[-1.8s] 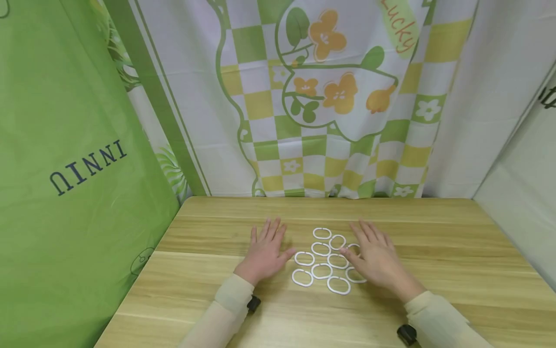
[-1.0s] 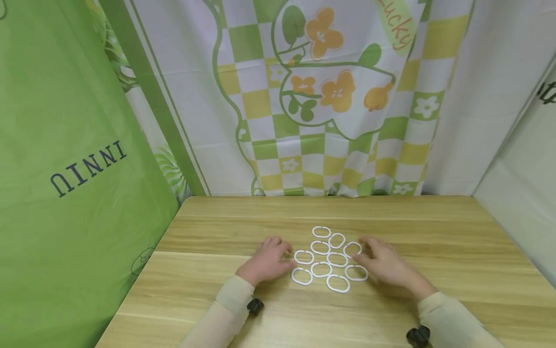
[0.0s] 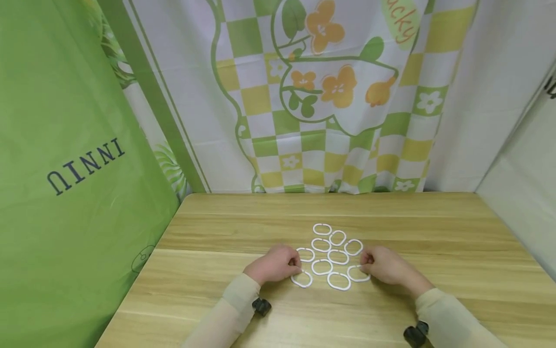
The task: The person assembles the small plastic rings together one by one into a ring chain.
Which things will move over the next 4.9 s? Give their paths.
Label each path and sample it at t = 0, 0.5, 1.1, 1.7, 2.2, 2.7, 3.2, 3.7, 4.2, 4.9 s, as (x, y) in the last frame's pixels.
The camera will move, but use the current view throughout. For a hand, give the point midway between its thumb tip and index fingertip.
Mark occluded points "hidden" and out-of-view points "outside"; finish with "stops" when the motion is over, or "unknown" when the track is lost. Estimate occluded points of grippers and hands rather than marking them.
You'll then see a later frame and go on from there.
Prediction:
white plastic ring: (301, 278) (303, 272) (302, 268) (310, 270) (313, 271) (316, 272) (318, 273) (319, 274) (320, 275) (317, 269)
white plastic ring: (358, 274) (359, 272) (350, 262) (338, 270) (331, 272) (326, 274) (324, 276) (324, 277) (324, 279) (326, 268)
left hand: (303, 269) (304, 263) (305, 258) (314, 260) (317, 262) stops
right hand: (364, 265) (364, 262) (356, 252) (343, 261) (336, 262) (332, 264) (329, 266) (329, 267) (329, 267) (330, 259)

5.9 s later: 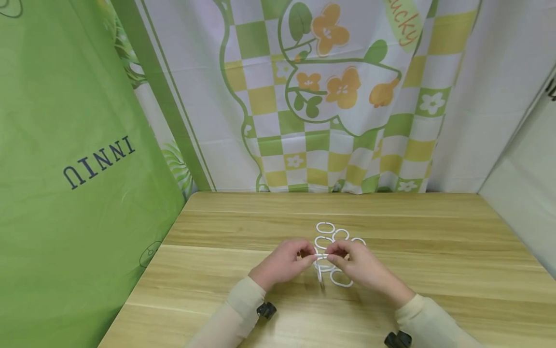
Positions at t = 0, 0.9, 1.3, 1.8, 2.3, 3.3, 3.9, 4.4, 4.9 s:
white plastic ring: (320, 273) (311, 270) (309, 270) (310, 270) (309, 271) (306, 274) (305, 275) (312, 277) (312, 278)
white plastic ring: (324, 260) (312, 257) (312, 258) (313, 259) (313, 260) (310, 263) (310, 263) (317, 265) (317, 265)
left hand: (319, 257) (310, 255) (308, 255) (309, 257) (309, 258) (308, 258) (309, 257) (314, 259) (315, 261)
right hand: (330, 255) (350, 265) (352, 272) (349, 275) (349, 272) (352, 262) (347, 262) (345, 262) (339, 262)

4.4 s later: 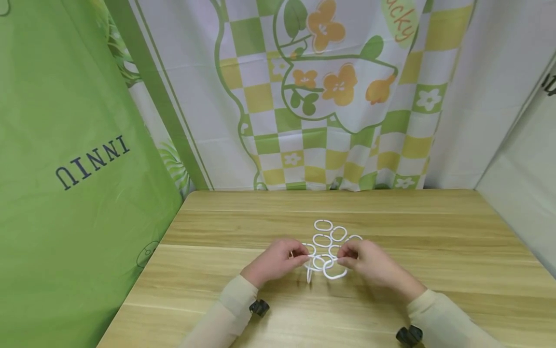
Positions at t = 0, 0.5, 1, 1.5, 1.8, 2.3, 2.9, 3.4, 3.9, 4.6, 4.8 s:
white plastic ring: (309, 275) (310, 276) (312, 278) (312, 279) (311, 279) (312, 278) (316, 280) (323, 285) (316, 282) stops
white plastic ring: (314, 263) (315, 263) (317, 265) (318, 268) (318, 268) (319, 269) (318, 267) (327, 278) (319, 271) (315, 269) (314, 268)
white plastic ring: (334, 269) (331, 270) (328, 271) (326, 273) (326, 274) (325, 276) (328, 270) (326, 265) (324, 260) stops
right hand: (342, 260) (337, 260) (335, 261) (332, 262) (331, 262) (332, 264) (335, 260) (334, 258) (335, 255) (351, 242) (354, 240)

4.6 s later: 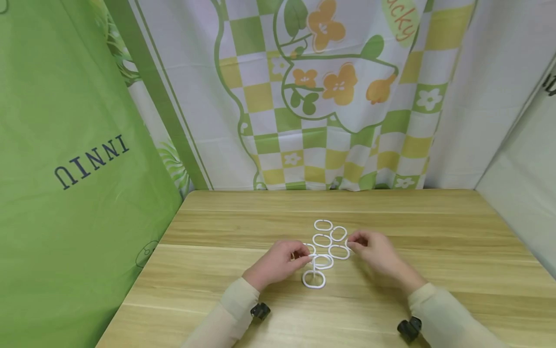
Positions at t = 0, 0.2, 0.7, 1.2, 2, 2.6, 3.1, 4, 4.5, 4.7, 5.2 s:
white plastic ring: (353, 243) (353, 243) (353, 242) (353, 242) (354, 247) (357, 250) (358, 251) (349, 252) (342, 257) (339, 259) (334, 263)
right hand: (351, 242) (354, 240) (358, 234) (356, 235) (359, 239) (362, 241) (363, 243) (354, 242) (347, 247) (344, 249) (339, 253)

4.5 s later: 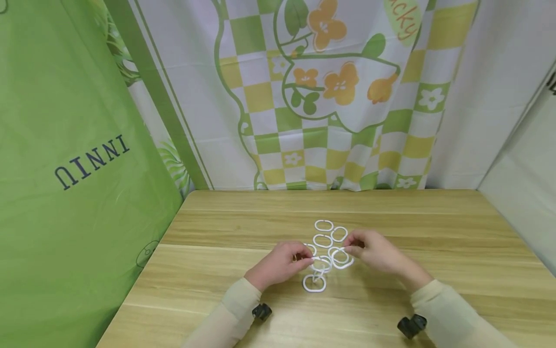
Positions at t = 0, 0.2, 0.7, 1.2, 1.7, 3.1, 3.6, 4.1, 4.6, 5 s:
white plastic ring: (318, 275) (319, 274) (321, 276) (322, 276) (324, 279) (321, 280) (327, 284) stops
white plastic ring: (321, 264) (321, 264) (322, 265) (323, 265) (323, 266) (321, 266) (323, 278) stops
white plastic ring: (342, 258) (340, 260) (335, 264) (331, 267) (329, 267) (327, 267) (326, 264) (325, 262) stops
right hand: (348, 248) (345, 250) (340, 254) (335, 256) (333, 257) (333, 257) (334, 255) (335, 253) (341, 247) (345, 247)

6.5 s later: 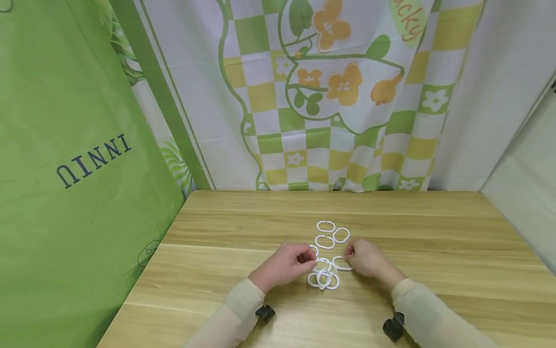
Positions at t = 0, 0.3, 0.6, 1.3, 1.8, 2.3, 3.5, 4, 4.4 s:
white plastic ring: (343, 263) (343, 261) (345, 259) (344, 254) (334, 260) (331, 268) (329, 274) (330, 270) (331, 264)
right hand: (348, 256) (349, 255) (350, 255) (349, 246) (340, 252) (335, 258) (333, 264) (335, 261) (336, 255)

